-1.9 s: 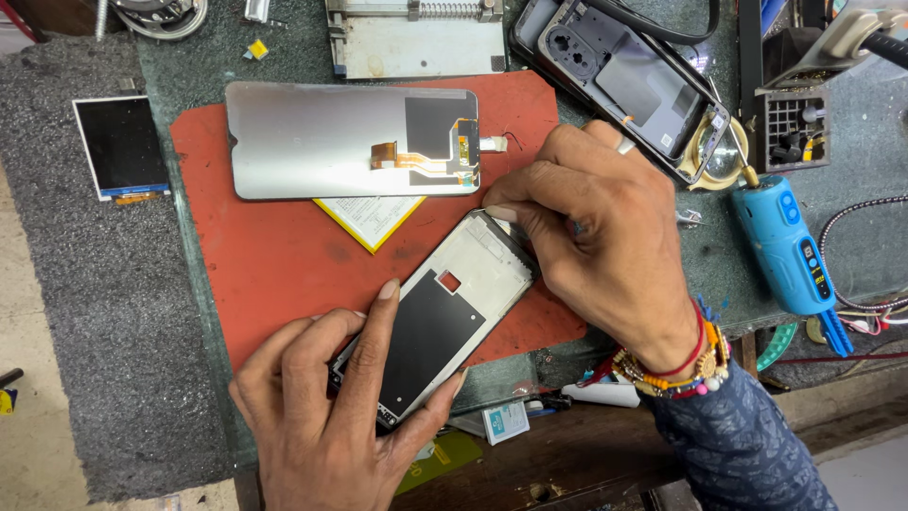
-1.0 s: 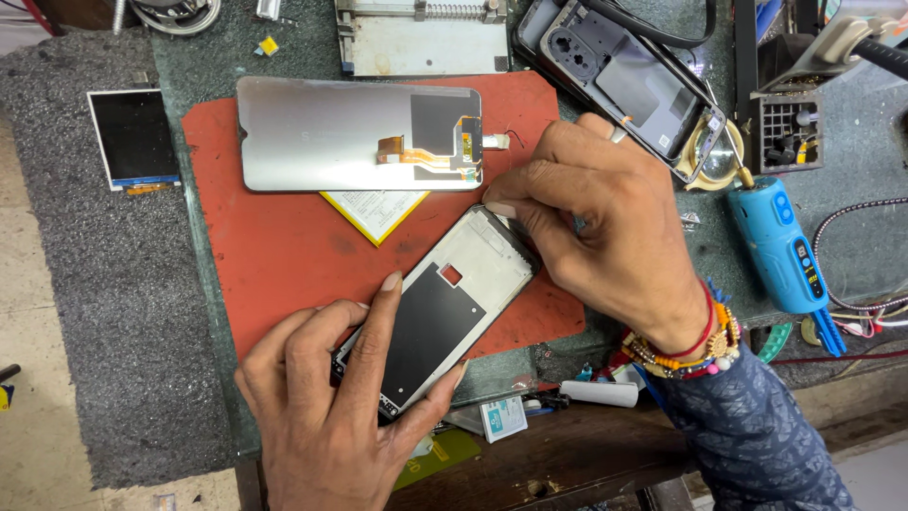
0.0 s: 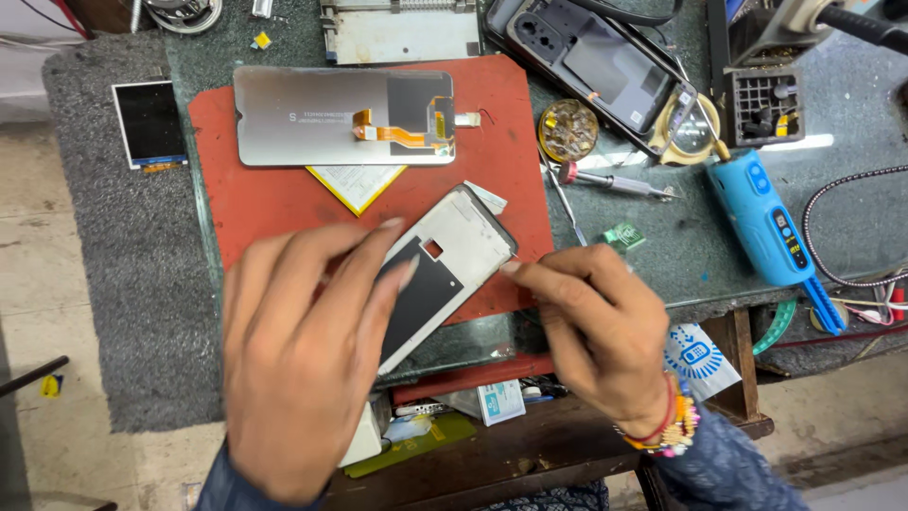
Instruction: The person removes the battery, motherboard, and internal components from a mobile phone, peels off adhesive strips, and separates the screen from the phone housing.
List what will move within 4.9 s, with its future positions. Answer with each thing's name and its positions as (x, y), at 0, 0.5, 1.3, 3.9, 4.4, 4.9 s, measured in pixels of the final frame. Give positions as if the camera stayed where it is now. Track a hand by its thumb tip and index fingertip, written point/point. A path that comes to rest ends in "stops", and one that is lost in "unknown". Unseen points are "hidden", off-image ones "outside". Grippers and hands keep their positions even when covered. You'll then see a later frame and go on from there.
white phone frame with black panel: (433, 273) (423, 263) (148, 310) (420, 265) stops
left hand: (404, 286)/(384, 223) (454, 321)/(385, 213) (180, 380)/(70, 318) (417, 335)/(372, 252) (419, 336)/(374, 254) (418, 341)/(381, 261)
right hand: (549, 290)/(517, 263) (553, 307)/(530, 291) (564, 280)/(541, 262) unknown

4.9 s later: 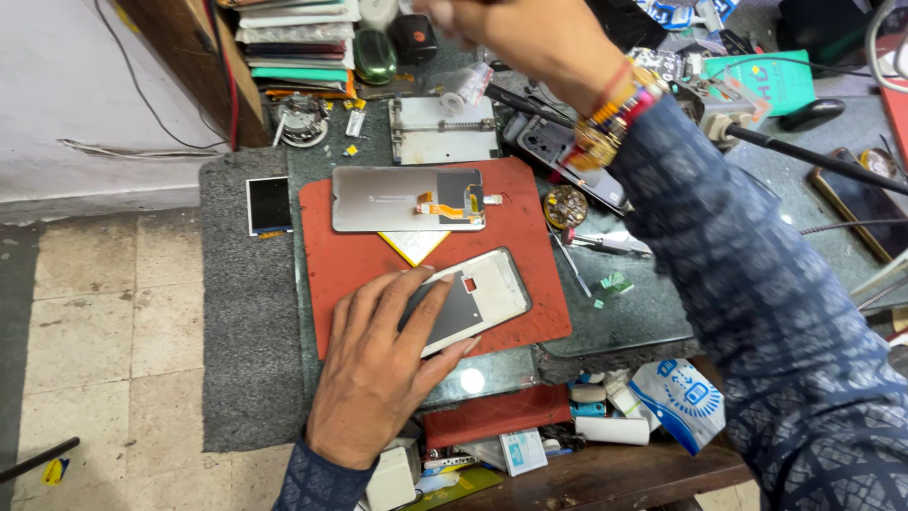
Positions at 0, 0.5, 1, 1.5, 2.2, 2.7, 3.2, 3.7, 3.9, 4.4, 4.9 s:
white phone frame with black panel: (463, 302) (452, 309) (459, 308) (445, 300) (411, 292) stops
flat red case: (497, 416) (497, 416) (497, 416) (497, 416) (497, 416) (536, 405) (541, 407) (555, 401) (568, 399) (564, 402) (560, 407)
left hand: (465, 348)/(441, 283) (466, 353)/(443, 287) (467, 347)/(443, 281) (461, 341)/(438, 270) (437, 502)/(447, 469) (463, 461)/(516, 429) (474, 426)/(506, 422) (496, 425)/(526, 408) (498, 420)/(528, 405) (483, 429)/(521, 412) (479, 436)/(511, 413)
right hand: (453, 23)/(444, 28) (542, 15)/(531, 13) (488, 20)/(487, 22) (554, 152)/(538, 131) (541, 467)/(533, 459) (582, 460)/(525, 450) (643, 480)/(583, 457) (650, 471)/(603, 445) (632, 465)/(607, 440) (645, 450)/(637, 434) (647, 446)/(642, 428)

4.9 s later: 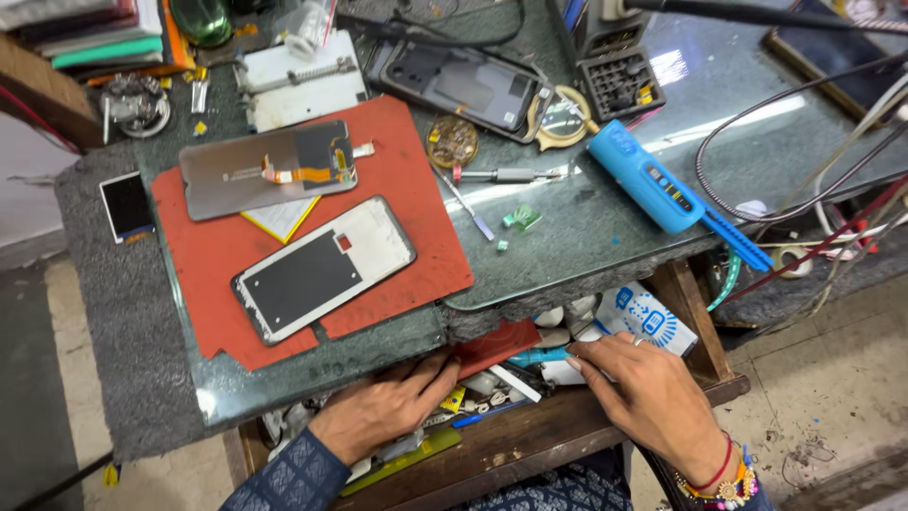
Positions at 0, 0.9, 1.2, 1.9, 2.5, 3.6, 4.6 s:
flat red case: (494, 346) (476, 372) (460, 368) (434, 365) (434, 365) (416, 346) hidden
wooden drawer: (497, 451) (497, 451) (497, 451) (533, 448) (483, 483) (443, 495) (443, 495)
left hand: (421, 391)/(449, 362) (434, 419)/(451, 402) (436, 386)/(452, 374) (388, 416)/(401, 379) outside/(378, 493) (311, 434)/(333, 394) (367, 461)/(380, 423)
right hand: (582, 368)/(576, 351) (587, 369)/(590, 352) (615, 375)/(618, 360) (623, 459)/(656, 409) (595, 460)/(611, 422) (475, 338)/(484, 347) (479, 324)/(465, 317)

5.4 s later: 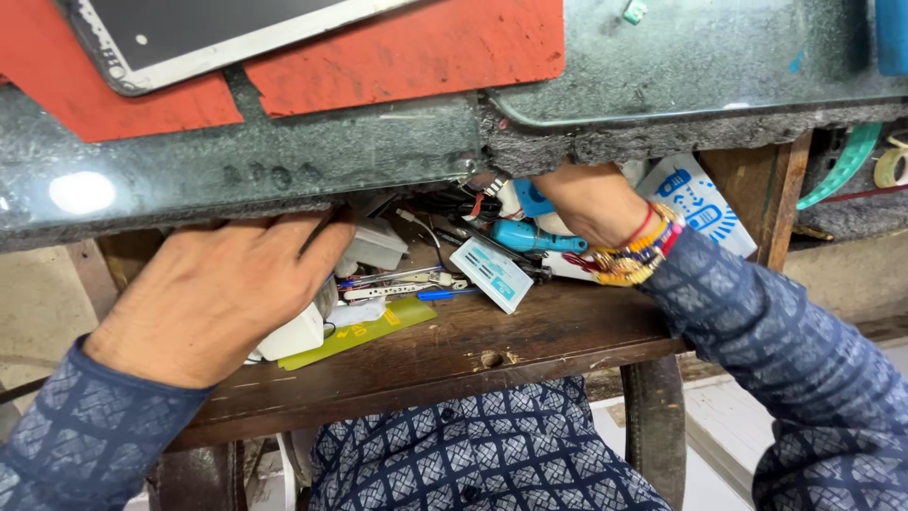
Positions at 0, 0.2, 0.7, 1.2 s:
thin metal tool: (394, 274) (394, 274) (364, 292) (454, 355)
left hand: (273, 266)/(329, 214) (271, 261)/(325, 209) (294, 265)/(321, 212) (418, 288)/(429, 236)
right hand: (526, 189)/(505, 176) (476, 218)/(476, 234) (426, 322)/(410, 311) (487, 369)/(491, 334)

